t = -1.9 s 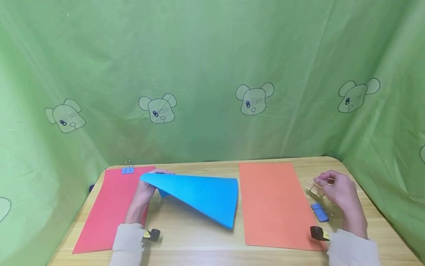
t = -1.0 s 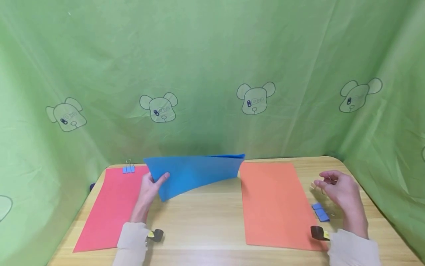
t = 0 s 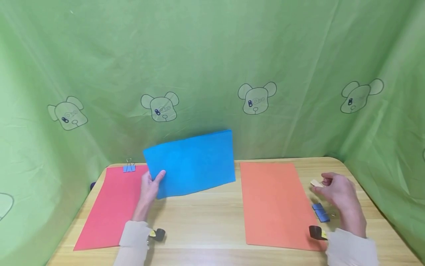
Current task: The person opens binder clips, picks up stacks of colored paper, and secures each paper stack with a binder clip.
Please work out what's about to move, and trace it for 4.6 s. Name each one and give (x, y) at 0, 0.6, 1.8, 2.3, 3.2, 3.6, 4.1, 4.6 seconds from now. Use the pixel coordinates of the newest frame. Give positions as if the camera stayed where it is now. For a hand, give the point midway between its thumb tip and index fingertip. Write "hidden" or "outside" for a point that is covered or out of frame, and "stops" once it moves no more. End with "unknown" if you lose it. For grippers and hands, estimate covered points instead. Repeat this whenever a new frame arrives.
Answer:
blue paper stack: (193, 165) (192, 165) (194, 169) (193, 167) (195, 167) (198, 169) (201, 168) (207, 171)
yellow binder clip: (317, 183) (317, 180) (313, 177) (312, 173) (292, 165) (285, 164) (276, 164) (270, 164)
left hand: (176, 170) (175, 170) (178, 174) (175, 171) (175, 169) (177, 169) (180, 170) (184, 172)
right hand: (326, 181) (327, 178) (325, 175) (322, 171) (310, 165) (305, 165) (297, 163) (292, 163)

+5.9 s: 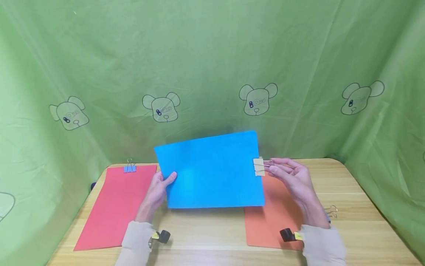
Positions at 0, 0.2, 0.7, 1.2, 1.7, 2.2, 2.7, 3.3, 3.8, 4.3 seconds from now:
blue paper stack: (212, 171) (212, 172) (212, 171) (213, 172) (213, 173) (219, 184) (224, 195) (230, 211) (229, 218) (229, 220)
yellow binder clip: (259, 167) (257, 167) (256, 168) (256, 168) (256, 168) (258, 168) (258, 172) (257, 176) (253, 181) (250, 184)
left hand: (187, 171) (188, 171) (188, 171) (189, 172) (189, 171) (191, 180) (193, 194) (207, 200) (218, 198) (218, 197)
right hand: (280, 164) (277, 165) (276, 165) (276, 165) (276, 165) (277, 163) (276, 164) (272, 166) (266, 170) (264, 173)

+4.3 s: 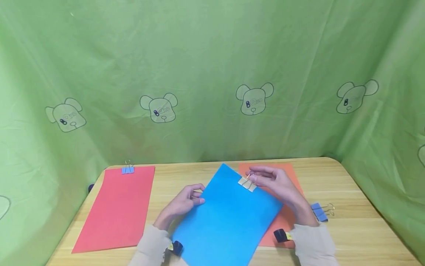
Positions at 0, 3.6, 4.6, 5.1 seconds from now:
blue paper stack: (227, 219) (190, 202) stops
yellow binder clip: (248, 183) (191, 165) stops
left hand: (216, 197) (219, 174) (265, 167) (269, 172)
right hand: (261, 172) (335, 196) unknown

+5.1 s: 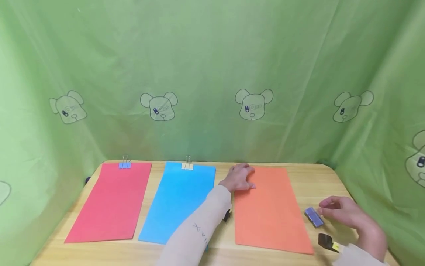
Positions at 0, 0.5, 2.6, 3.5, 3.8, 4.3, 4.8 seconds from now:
orange paper stack: (268, 207) (270, 207) (273, 210) (247, 173) (235, 165) (224, 169) (221, 175)
blue binder clip: (314, 217) (312, 217) hidden (303, 212) (301, 211) stops
left hand: (264, 177) (263, 176) (253, 183) (223, 166) (213, 165) (204, 172) (200, 176)

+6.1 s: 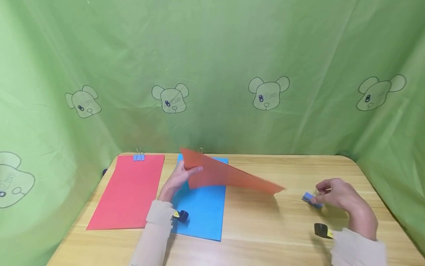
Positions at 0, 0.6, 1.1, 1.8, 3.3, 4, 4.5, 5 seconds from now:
orange paper stack: (227, 175) (231, 169) (230, 158) (230, 158) (233, 165) (235, 166) (236, 165) (238, 168)
blue binder clip: (311, 199) (311, 200) (308, 196) (307, 185) (304, 169) (300, 166) (294, 165) (291, 166)
right hand: (323, 191) (321, 192) (320, 189) (319, 180) (319, 168) (319, 165) (316, 164) (313, 164)

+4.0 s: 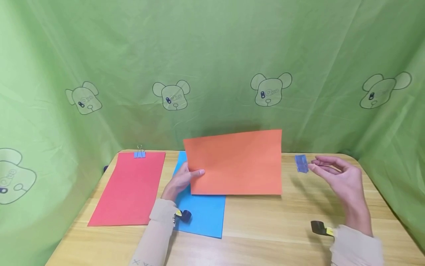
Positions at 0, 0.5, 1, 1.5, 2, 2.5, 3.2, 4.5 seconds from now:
orange paper stack: (236, 163) (237, 163) (239, 166) (240, 167) (241, 168) (241, 167) (241, 166) (253, 179)
blue binder clip: (301, 164) (296, 162) (293, 163) (291, 163) (286, 164) (285, 163) (285, 164) (293, 162)
left hand: (215, 167) (216, 167) (217, 167) (218, 168) (219, 168) (219, 169) (219, 170) (223, 173)
right hand: (321, 163) (318, 162) (315, 161) (314, 161) (308, 161) (307, 161) (306, 161) (313, 156)

